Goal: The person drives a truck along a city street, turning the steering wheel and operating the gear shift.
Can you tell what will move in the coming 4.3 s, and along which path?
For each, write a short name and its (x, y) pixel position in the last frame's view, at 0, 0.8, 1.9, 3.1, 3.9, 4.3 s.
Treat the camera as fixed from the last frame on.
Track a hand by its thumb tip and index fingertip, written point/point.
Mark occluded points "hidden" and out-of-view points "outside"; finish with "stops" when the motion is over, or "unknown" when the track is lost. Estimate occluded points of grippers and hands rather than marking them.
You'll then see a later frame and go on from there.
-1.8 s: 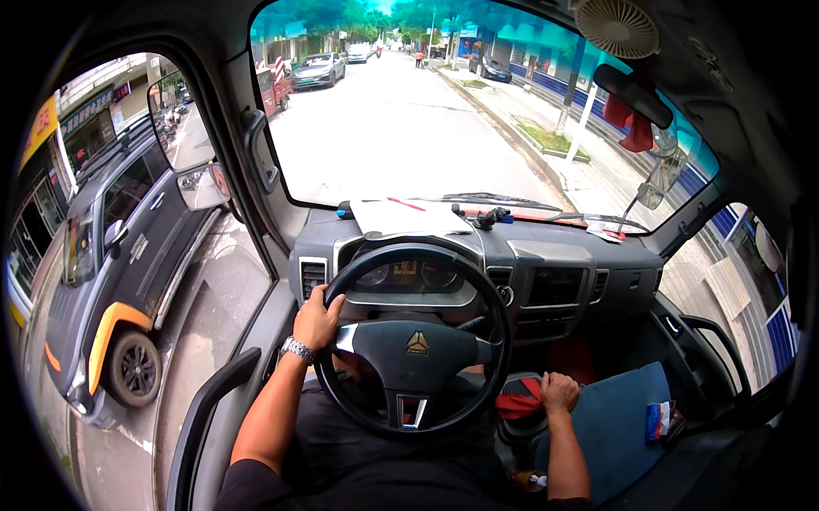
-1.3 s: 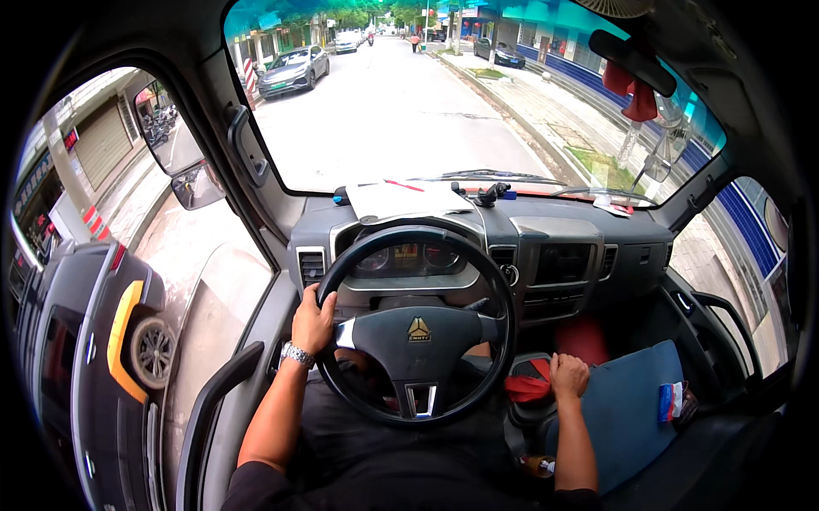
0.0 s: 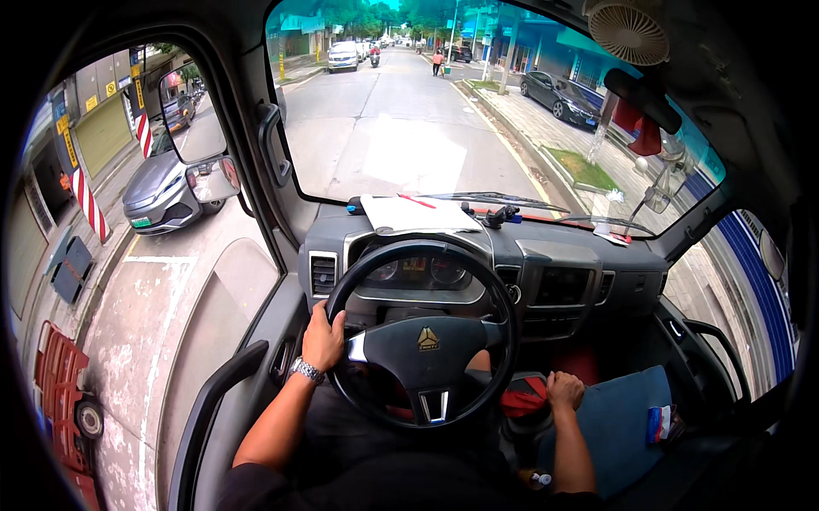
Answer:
left hand: (340, 313)/(325, 302) (334, 334)/(317, 320) (342, 374)/(320, 360) (334, 319)/(319, 313) (368, 246)/(355, 254) (375, 242)/(360, 253)

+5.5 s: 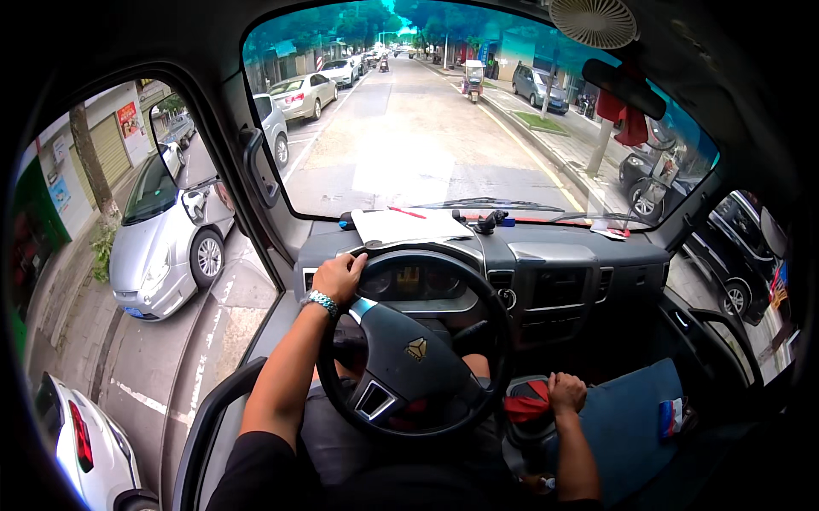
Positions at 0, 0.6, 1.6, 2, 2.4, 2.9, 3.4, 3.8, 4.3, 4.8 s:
left hand: (364, 256)/(354, 267) (339, 303)/(334, 307) (337, 302)/(326, 304) (343, 302)/(330, 302) (340, 304)/(328, 305) (342, 307)/(333, 308) (329, 320)/(324, 321) (330, 350)/(322, 347) (329, 354)/(320, 352) (336, 359)/(327, 356)

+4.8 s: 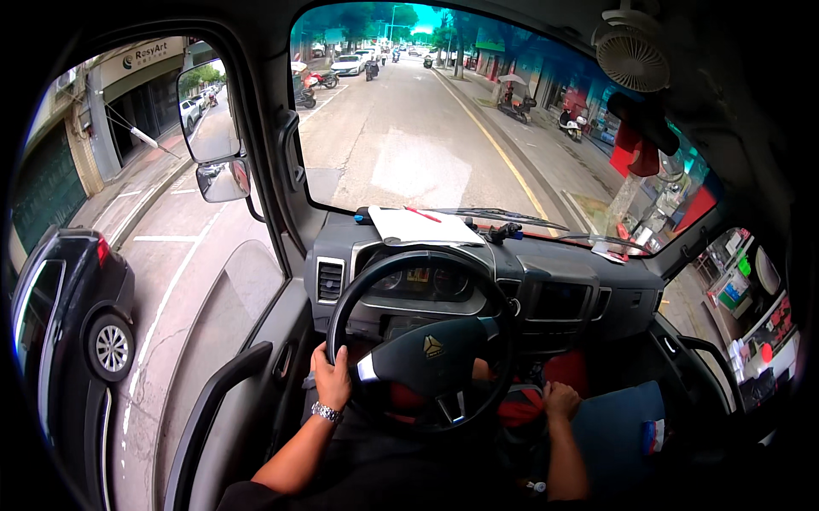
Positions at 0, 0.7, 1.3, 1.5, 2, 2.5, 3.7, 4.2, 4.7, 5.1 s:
left hand: (342, 347)/(332, 343) (338, 331)/(327, 328) (352, 297)/(342, 298) (348, 303)/(341, 304) (344, 316)/(338, 314) (341, 320)/(334, 319) (340, 352)/(332, 351) (347, 368)/(334, 361) (343, 375)/(334, 369) (346, 335)/(344, 336)

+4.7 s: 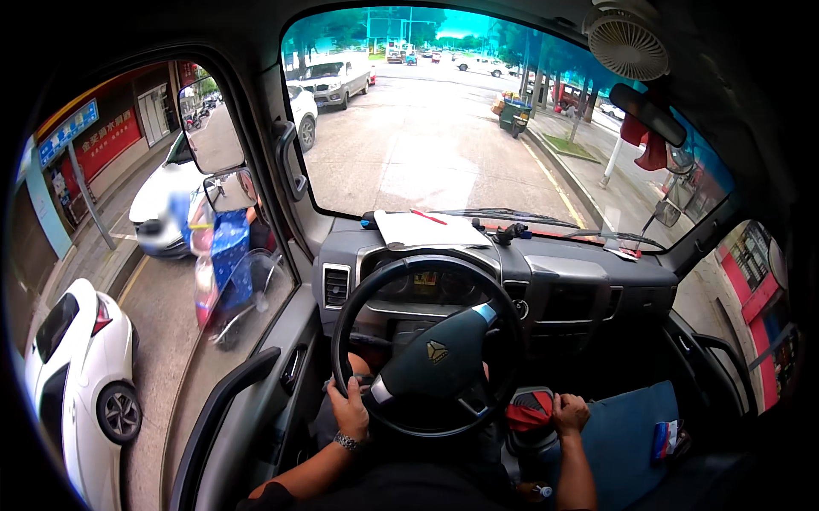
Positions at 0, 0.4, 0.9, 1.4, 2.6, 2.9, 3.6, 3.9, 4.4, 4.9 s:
gear shift lever with black knob and red boot: (549, 411) (552, 397) (556, 396) (550, 396) (546, 397) (546, 394) (537, 402) (546, 415) (548, 418) (550, 405)
left hand: (351, 378)/(343, 372) (353, 340)/(351, 341) (352, 315)/(344, 310) (367, 267)/(355, 279) (536, 326)/(523, 323) (533, 353)/(522, 349) (534, 349)/(523, 345) (538, 343)/(525, 341) (535, 336)/(523, 334) (512, 391)/(506, 384)
right hand: (558, 394)/(561, 401) (554, 380)/(557, 382) (559, 370)/(558, 374) (544, 388)/(556, 389) (541, 389)/(555, 389) (547, 396)/(551, 392) (538, 400)/(540, 399) (547, 412)/(548, 414) (546, 418)/(555, 421) (543, 346)/(547, 345)

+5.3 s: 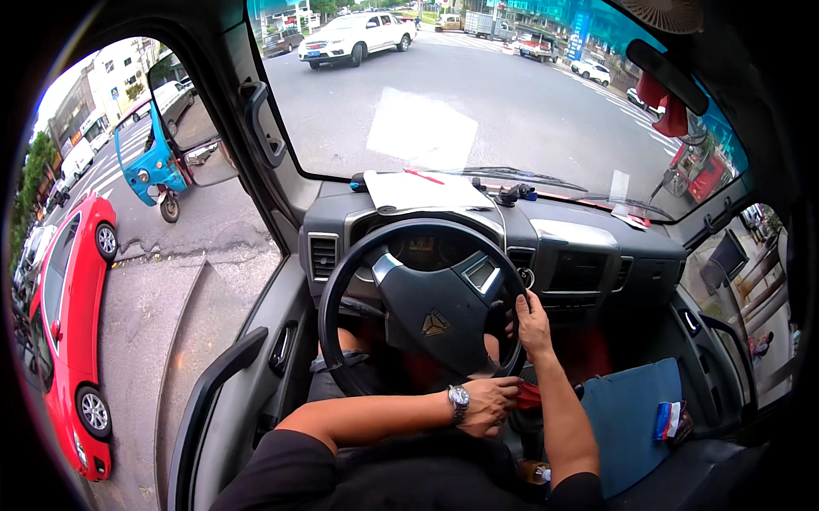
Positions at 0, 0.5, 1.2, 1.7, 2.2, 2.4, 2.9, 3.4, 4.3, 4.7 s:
left hand: (495, 430)/(502, 414) (497, 437)/(511, 415) (362, 253)/(341, 262) (347, 256)/(332, 263) (360, 242)/(343, 249) (383, 221)/(365, 234) (466, 216)/(447, 224) (522, 254)/(503, 261) (542, 327)/(523, 325) (537, 337)/(517, 333)
right hand: (519, 294)/(516, 288) (518, 302)/(516, 297) (520, 326)/(518, 321) (511, 334)/(512, 328) (505, 338)/(506, 335) (504, 299)/(511, 292) (508, 335)/(506, 337) (499, 384)/(495, 385) (498, 373)/(498, 369) (484, 384)/(487, 378)

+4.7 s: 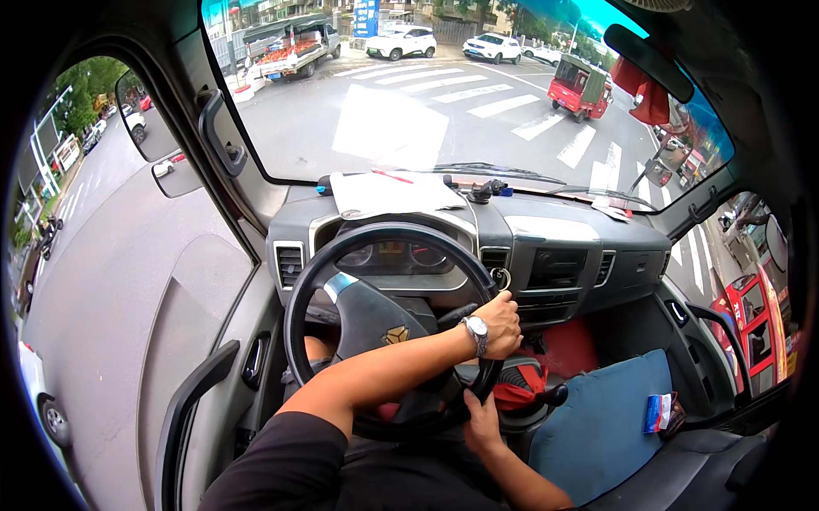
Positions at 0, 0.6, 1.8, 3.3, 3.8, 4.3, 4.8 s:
left hand: (519, 340)/(499, 337) (521, 357)/(501, 352) (515, 336)/(496, 334) (338, 312)/(329, 271) (462, 458)/(480, 412) (538, 345)/(544, 305) (423, 237)/(409, 214)
right hand: (468, 391)/(470, 384) (460, 404)/(462, 396) (456, 391)/(455, 383) (474, 393)/(463, 388) (470, 396)/(464, 379) (476, 396)/(445, 392) (489, 327)/(486, 323)

